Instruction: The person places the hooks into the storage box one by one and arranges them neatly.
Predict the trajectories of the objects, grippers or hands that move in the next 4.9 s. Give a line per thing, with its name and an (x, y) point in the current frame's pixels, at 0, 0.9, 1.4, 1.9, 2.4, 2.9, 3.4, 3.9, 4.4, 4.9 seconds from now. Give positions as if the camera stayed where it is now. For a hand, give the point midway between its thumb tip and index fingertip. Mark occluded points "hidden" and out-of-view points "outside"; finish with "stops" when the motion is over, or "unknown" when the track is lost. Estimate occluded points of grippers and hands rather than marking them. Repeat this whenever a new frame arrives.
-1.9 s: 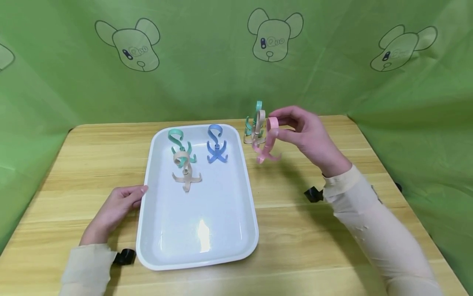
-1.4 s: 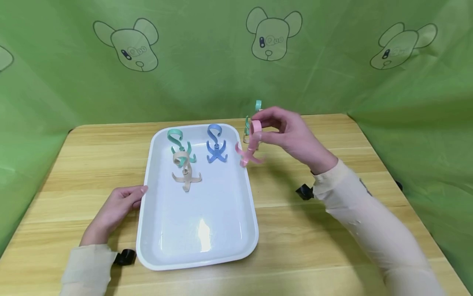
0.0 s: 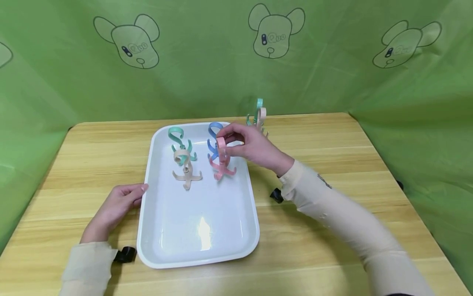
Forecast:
right hand: (231, 145) (230, 151) (232, 150) (240, 144) (254, 136) (269, 125) (280, 112) stops

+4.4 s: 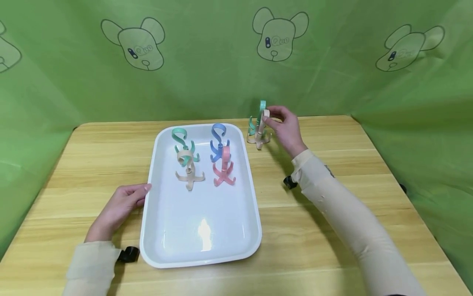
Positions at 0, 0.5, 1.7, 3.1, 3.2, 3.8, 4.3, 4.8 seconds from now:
beige plastic hook: (262, 131) (264, 133) (273, 137) (270, 146) (269, 148) (255, 161) (241, 174) (218, 187)
right hand: (276, 114) (280, 115) (288, 116) (283, 126) (282, 128) (267, 142) (251, 155) (225, 170)

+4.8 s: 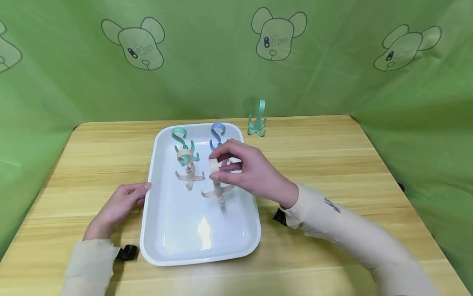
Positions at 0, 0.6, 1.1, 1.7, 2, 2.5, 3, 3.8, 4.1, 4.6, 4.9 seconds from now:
beige plastic hook: (217, 185) (201, 193) (198, 196) (192, 197) stops
right hand: (224, 168) (206, 179) (201, 182) (195, 183) (196, 182) (203, 177) (219, 167) (247, 145) (255, 138) (266, 124) (273, 117)

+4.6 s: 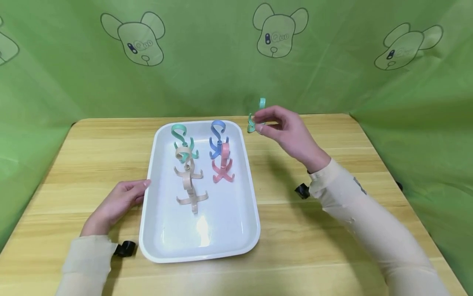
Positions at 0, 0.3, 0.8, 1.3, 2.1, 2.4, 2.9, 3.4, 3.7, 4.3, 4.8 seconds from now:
mint green plastic hook: (257, 118) (257, 118) (257, 118) (257, 118) (255, 116) (257, 116) (265, 116) (267, 119) (271, 121) (270, 129) (264, 141)
right hand: (267, 122) (273, 115) (277, 106) (276, 99) (272, 104) (274, 104) (279, 101) (284, 102) (287, 102) (283, 111) (278, 125)

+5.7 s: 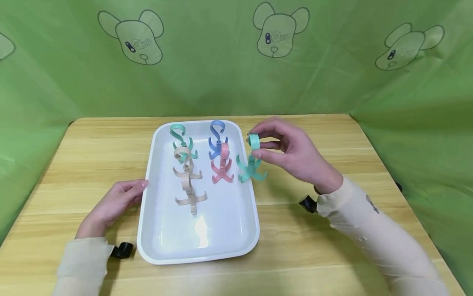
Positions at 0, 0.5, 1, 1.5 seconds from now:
mint green plastic hook: (252, 162) (240, 172) (230, 181) (227, 192)
right hand: (264, 145) (249, 157) (237, 167) (234, 178)

